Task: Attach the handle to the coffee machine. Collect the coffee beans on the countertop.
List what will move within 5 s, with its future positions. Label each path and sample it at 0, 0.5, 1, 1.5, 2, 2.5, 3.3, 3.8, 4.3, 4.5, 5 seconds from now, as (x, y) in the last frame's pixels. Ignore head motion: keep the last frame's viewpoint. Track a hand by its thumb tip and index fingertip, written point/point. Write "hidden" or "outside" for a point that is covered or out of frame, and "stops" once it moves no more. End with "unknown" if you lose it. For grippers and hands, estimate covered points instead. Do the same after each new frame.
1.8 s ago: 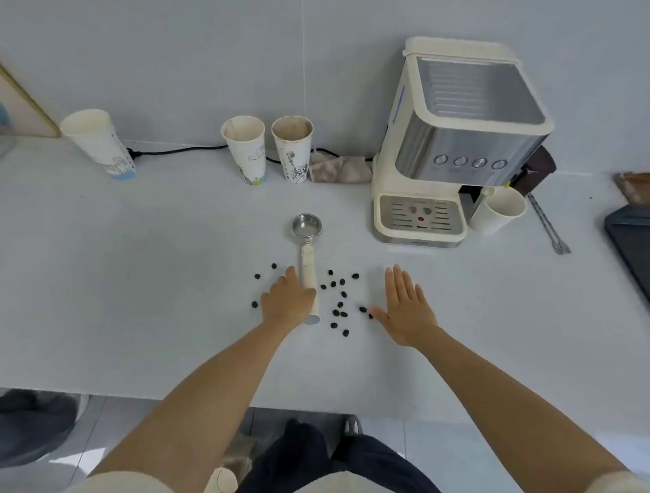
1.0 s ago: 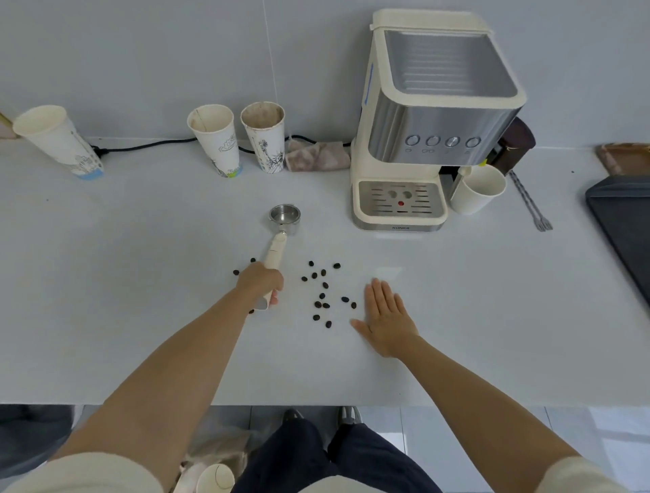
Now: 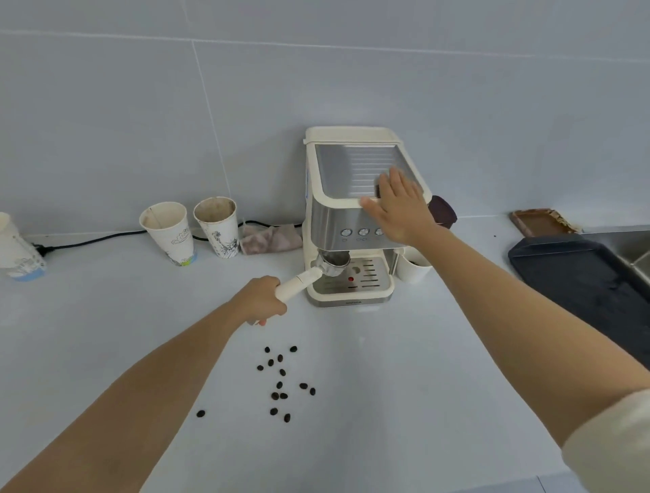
cream-handled portafilter: (301, 283) (309, 262) (307, 259) (307, 255) (323, 265) (346, 273) (360, 272) (354, 289) stops
left hand: (279, 310)/(278, 300) (292, 284)/(291, 276) (294, 278)/(294, 271) (300, 271)/(301, 264) (319, 285)/(319, 274) (354, 298)/(347, 286) (367, 297)/(364, 283) (347, 280)/(322, 264) (227, 232)/(202, 191) (192, 236)/(158, 190) (177, 353)/(143, 307)
right hand: (359, 195)/(380, 186) (351, 210)/(374, 171) (351, 215)/(374, 171) (351, 216)/(374, 171) (352, 216)/(373, 172) (350, 216)/(374, 173) (351, 214)/(373, 172) (345, 210)/(370, 166) (263, 226)/(283, 179) (228, 233)/(245, 180) (236, 306)/(260, 258)

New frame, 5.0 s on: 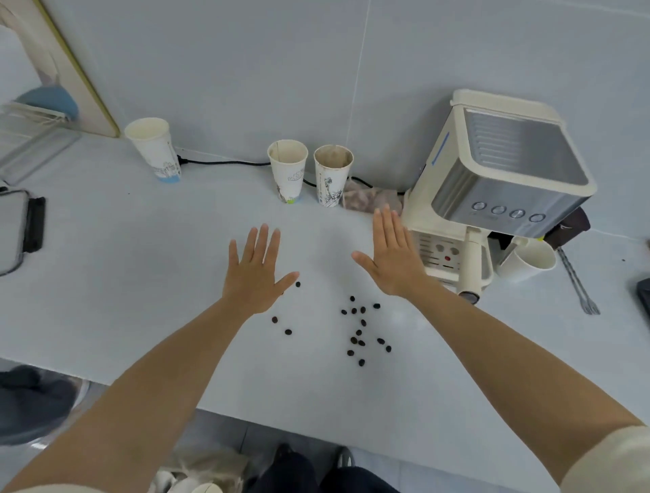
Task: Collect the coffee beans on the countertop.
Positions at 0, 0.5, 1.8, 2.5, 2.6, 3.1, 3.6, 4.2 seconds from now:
bunch of coffee beans: (359, 328) (359, 328) (324, 306) (329, 320) (328, 323) (333, 321) (328, 326) (321, 318)
left hand: (299, 272)/(270, 226) (287, 343)/(250, 304) (317, 308)/(313, 273) (336, 324)/(337, 286) (335, 327)/(336, 287) (342, 333)/(328, 286) (287, 309)/(305, 317) (279, 335)/(310, 349)
right hand: (352, 248)/(379, 210) (355, 352)/(392, 313) (325, 309)/(343, 283) (320, 317)/(336, 293) (315, 319)/(335, 295) (341, 320)/(359, 295) (312, 331)/(321, 300) (315, 311)/(322, 314)

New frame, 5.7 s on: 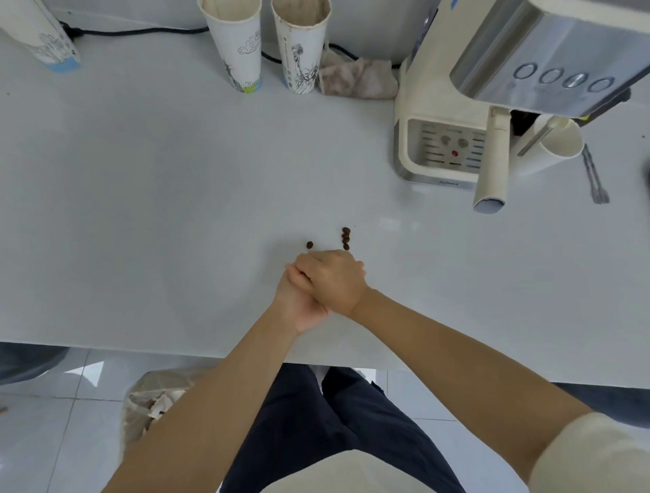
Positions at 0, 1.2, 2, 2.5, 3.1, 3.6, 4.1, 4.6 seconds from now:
bunch of coffee beans: (320, 280) (266, 303) (277, 302) (273, 299) (275, 297) (313, 287) (313, 292) (302, 299)
left hand: (318, 263)/(346, 258) (262, 281)/(286, 277) (274, 281)/(299, 279) (270, 279)/(293, 275) (273, 277)/(296, 274) (317, 267)/(328, 260) (319, 271)/(331, 268) (301, 274)/(329, 277)
right hand: (299, 258)/(311, 277) (317, 249)/(318, 246) (344, 234)/(346, 239) (331, 218)/(347, 245) (333, 224)/(347, 244) (295, 252)/(320, 266) (315, 263)/(316, 265) (366, 254)/(356, 239)

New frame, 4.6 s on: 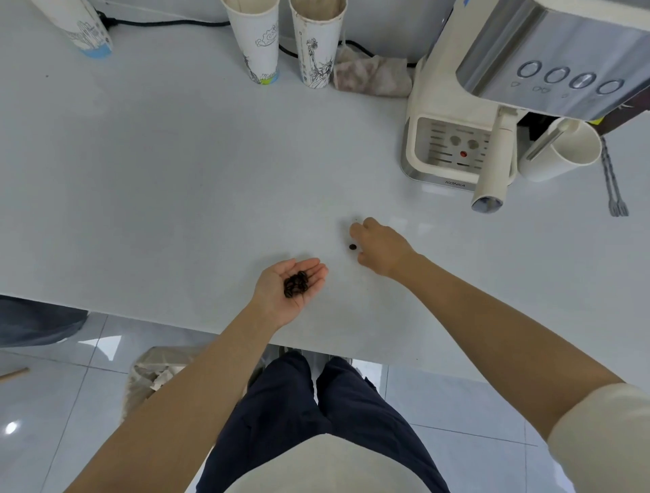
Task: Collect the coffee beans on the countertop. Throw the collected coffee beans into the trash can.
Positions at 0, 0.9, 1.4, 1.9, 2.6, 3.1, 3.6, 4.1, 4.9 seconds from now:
bunch of coffee beans: (296, 285) (296, 281) (306, 283) (298, 285) (156, 309) (86, 430) (184, 447) (222, 413) (213, 395)
left hand: (298, 261)/(322, 265) (298, 259)/(322, 261) (309, 262)/(332, 264) (300, 258)/(321, 256) (119, 294)/(139, 260) (36, 430)/(36, 404) (162, 447)/(157, 436) (211, 417)/(208, 406) (204, 403)/(216, 390)
right hand: (364, 247)/(356, 233) (361, 257)/(362, 254) (335, 266)/(337, 260) (312, 268)/(303, 261) (149, 261)/(117, 259) (66, 381)/(33, 402) (161, 434)/(150, 448) (206, 412)/(207, 416) (202, 387)/(208, 395)

